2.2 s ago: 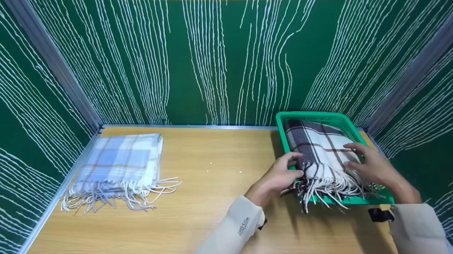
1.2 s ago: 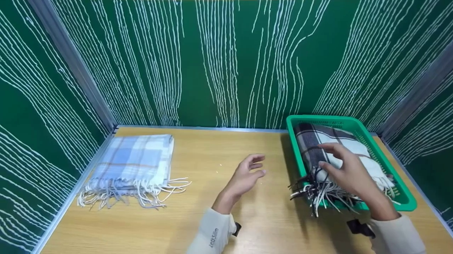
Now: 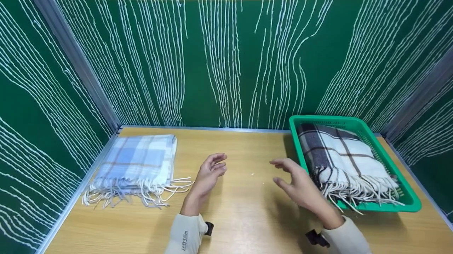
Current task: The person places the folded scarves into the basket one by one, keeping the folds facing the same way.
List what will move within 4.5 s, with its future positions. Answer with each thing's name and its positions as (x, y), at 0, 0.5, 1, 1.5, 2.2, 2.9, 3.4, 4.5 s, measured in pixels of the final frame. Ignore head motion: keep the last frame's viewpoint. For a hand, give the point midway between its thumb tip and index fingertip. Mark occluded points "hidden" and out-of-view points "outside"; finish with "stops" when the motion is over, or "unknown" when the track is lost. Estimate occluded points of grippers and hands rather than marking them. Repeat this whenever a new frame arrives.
left hand: (234, 160) (216, 159) (200, 160) (187, 161) (167, 163) (139, 162) (123, 165) (115, 170)
right hand: (281, 169) (264, 174) (252, 178) (242, 180) (231, 181) (224, 183) (219, 183) (213, 172)

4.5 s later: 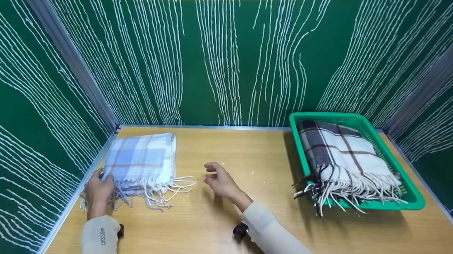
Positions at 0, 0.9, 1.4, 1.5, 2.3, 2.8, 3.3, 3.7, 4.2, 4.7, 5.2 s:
light blue plaid folded scarf: (140, 162) (146, 164) (151, 167) (152, 168) (160, 172) (163, 174) (167, 177) (170, 179) (170, 180) (171, 181) (173, 182)
left hand: (114, 170) (125, 180) (130, 182) (130, 182) (138, 184) (140, 185) (142, 186) (144, 184) (146, 179) (147, 179) (149, 183)

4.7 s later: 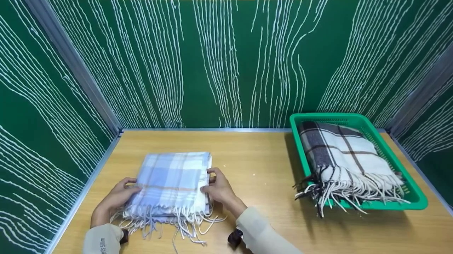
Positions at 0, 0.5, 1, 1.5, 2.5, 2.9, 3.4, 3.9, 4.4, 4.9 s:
light blue plaid folded scarf: (173, 183) (174, 184) (180, 185) (191, 179) (216, 163) (228, 158) (246, 151) (268, 147) (288, 146) (306, 146)
left hand: (149, 182) (151, 185) (158, 185) (168, 179) (191, 163) (202, 157) (217, 151) (237, 146) (256, 145) (273, 146)
right hand: (213, 179) (215, 179) (220, 176) (231, 170) (260, 154) (275, 147) (297, 142) (320, 137) (341, 137) (364, 137)

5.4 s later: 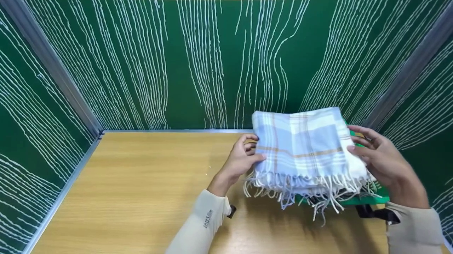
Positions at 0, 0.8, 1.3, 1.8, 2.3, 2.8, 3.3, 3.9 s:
light blue plaid folded scarf: (306, 145) (324, 143) (337, 138) (328, 151) stops
left hand: (271, 147) (290, 147) (303, 146) (305, 153) (306, 156) (295, 160) (268, 155) (237, 153)
right hand: (358, 137) (379, 132) (389, 124) (374, 148) (371, 155) (378, 147) (375, 140) (347, 139)

